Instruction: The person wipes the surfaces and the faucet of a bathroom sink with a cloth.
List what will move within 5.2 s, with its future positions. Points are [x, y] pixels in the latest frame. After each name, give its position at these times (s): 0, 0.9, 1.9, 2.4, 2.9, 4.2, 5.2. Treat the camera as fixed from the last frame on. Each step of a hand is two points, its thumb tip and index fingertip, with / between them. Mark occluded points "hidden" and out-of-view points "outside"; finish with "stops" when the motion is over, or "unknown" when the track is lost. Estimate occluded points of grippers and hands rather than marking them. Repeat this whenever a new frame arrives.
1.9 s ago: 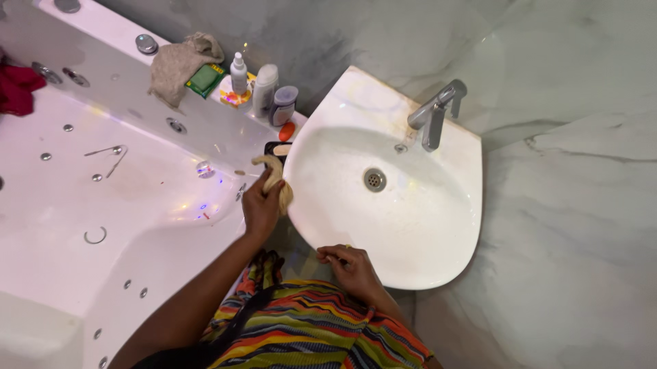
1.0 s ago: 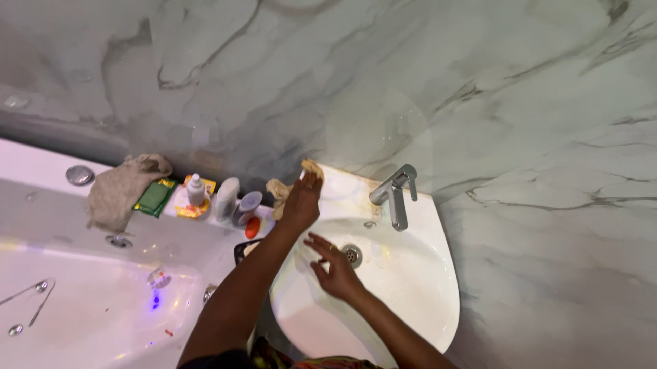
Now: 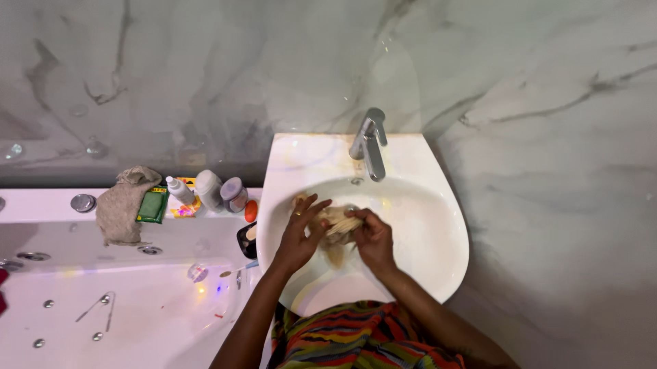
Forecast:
beige cleaning cloth: [337, 227] [338, 223] [349, 234] [350, 228] [328, 241] [360, 257] [460, 346]
left hand: [327, 224]/[329, 201] [320, 209]/[329, 199] [338, 236]/[336, 222] [341, 231]/[340, 213] [317, 228]/[315, 216] [358, 256]/[357, 232] [446, 355]/[484, 355]
right hand: [354, 230]/[347, 216] [352, 254]/[359, 215] [358, 235]/[361, 217] [345, 244]/[347, 227] [327, 264]/[331, 236] [352, 273]/[346, 270] [447, 358]/[439, 348]

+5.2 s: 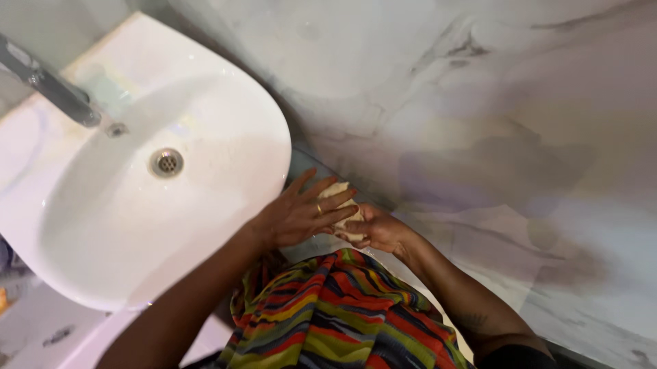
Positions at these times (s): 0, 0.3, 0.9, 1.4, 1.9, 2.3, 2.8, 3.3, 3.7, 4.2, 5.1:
beige cleaning cloth: [343, 210] [346, 213] [333, 203] [338, 208] [299, 203] [234, 195] [197, 224] [89, 251] [183, 209] [165, 204] [185, 195]
left hand: [333, 231]/[355, 208] [341, 217]/[335, 200] [328, 191]/[331, 216] [334, 196]/[334, 210] [287, 224]/[279, 197] [192, 226]/[183, 229] [67, 276]/[71, 265] [34, 266]/[24, 233] [192, 193]/[182, 152] [119, 210]/[149, 186] [168, 207]/[161, 207]
right hand: [344, 224]/[336, 220] [342, 229]/[343, 221] [342, 196]/[344, 197] [348, 207]/[339, 199] [322, 189]/[315, 177] [272, 164]/[268, 158] [273, 147]/[277, 153] [255, 186]/[257, 186] [223, 215]/[197, 188] [201, 202]/[210, 190] [215, 167]/[210, 168]

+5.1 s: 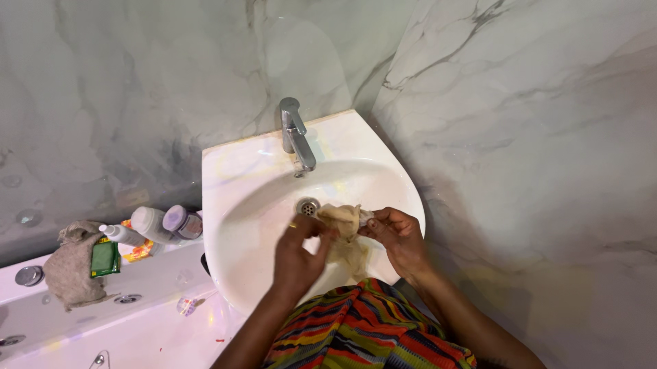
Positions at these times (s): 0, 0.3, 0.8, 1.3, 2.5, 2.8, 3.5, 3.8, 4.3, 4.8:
beige cleaning cloth: [344, 231] [344, 232] [355, 228] [354, 236] [351, 192] [350, 222] [339, 222] [330, 217] [334, 226] [386, 198]
left hand: [333, 232]/[326, 230] [323, 226]/[322, 222] [318, 256]/[312, 260] [323, 249]/[316, 221] [284, 192]/[297, 169] [303, 282]/[317, 266] [309, 264]/[300, 234] [327, 256]/[320, 235] [327, 258]/[329, 240] [388, 239]/[381, 214]
right hand: [371, 223]/[367, 222] [380, 214]/[376, 216] [386, 211]/[382, 189] [387, 235]/[380, 198] [425, 179]/[419, 175] [412, 256]/[407, 256] [352, 253]/[341, 224] [338, 246]/[330, 221] [355, 246]/[331, 235] [394, 215]/[387, 188]

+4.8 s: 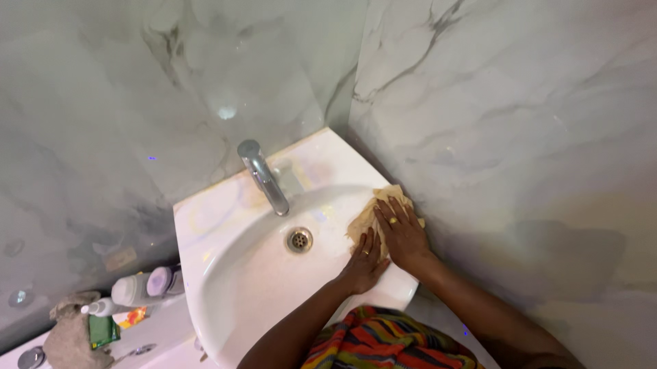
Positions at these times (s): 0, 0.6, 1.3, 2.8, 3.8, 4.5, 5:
beige cleaning cloth: [380, 217] [366, 164] [327, 142] [392, 233] [373, 310] [271, 352] [225, 324]
left hand: [389, 261]/[377, 233] [353, 207]/[353, 177] [341, 197]/[331, 170] [380, 283]/[395, 267] [353, 357]/[356, 346] outside [231, 356]/[196, 346]
right hand: [391, 235]/[378, 207] [369, 171]/[351, 151] [334, 170]/[327, 148] [411, 264]/[397, 245] [381, 347]/[351, 325] outside [237, 348]/[196, 337]

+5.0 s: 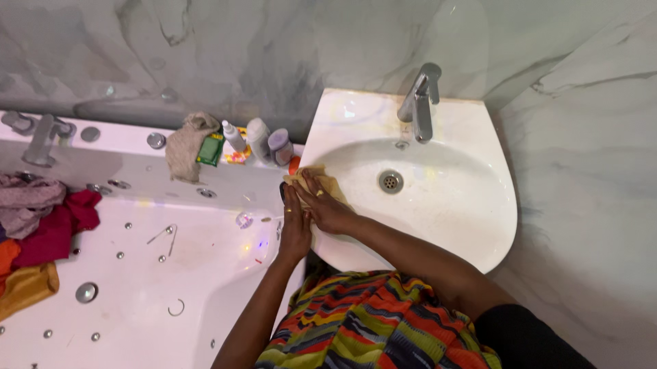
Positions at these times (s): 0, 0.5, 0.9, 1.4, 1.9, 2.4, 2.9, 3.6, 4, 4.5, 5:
beige cleaning cloth: [316, 188] [330, 169] [338, 145] [388, 115] [398, 129] [348, 132] [323, 191] [349, 204] [363, 221] [376, 204] [414, 235]
left hand: [307, 212]/[290, 187] [325, 180]/[312, 150] [346, 151]/[327, 126] [410, 124]/[401, 98] [403, 120]/[406, 98] [345, 135]/[336, 109] [312, 206]/[310, 174] [352, 216]/[352, 197] [359, 233]/[363, 214] [375, 221]/[378, 201] [408, 255]/[413, 235]
right hand: [310, 212]/[293, 181] [339, 210]/[330, 180] [344, 186]/[341, 161] [383, 170]/[392, 142] [381, 180]/[391, 146] [334, 203]/[335, 164] [341, 222]/[331, 213] [369, 231]/[364, 225] [389, 252]/[382, 248] [389, 233]/[384, 210] [430, 262]/[430, 263]

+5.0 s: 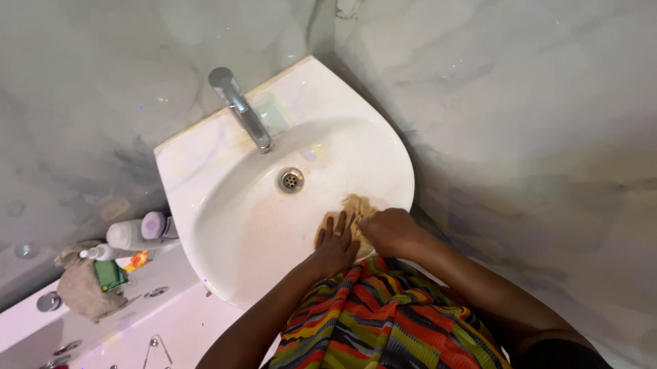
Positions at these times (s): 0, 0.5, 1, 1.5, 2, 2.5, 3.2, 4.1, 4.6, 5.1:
beige cleaning cloth: [350, 220] [335, 165] [349, 204] [252, 187] [240, 146] [294, 100] [310, 150] [275, 183] [270, 203] [329, 239]
left hand: [358, 240]/[352, 216] [343, 179]/[331, 155] [344, 217]/[340, 199] [241, 202]/[218, 191] [275, 157]/[243, 151] [316, 107]/[281, 95] [293, 164]/[307, 147] [299, 189]/[282, 170] [281, 226]/[276, 200] [336, 265]/[327, 241]
right hand: [376, 237]/[377, 236] [377, 196]/[369, 184] [370, 197]/[364, 186] [364, 199]/[360, 192] [368, 201]/[364, 196] [374, 197]/[370, 195] [367, 200]/[364, 200] [363, 203]/[362, 205] stops

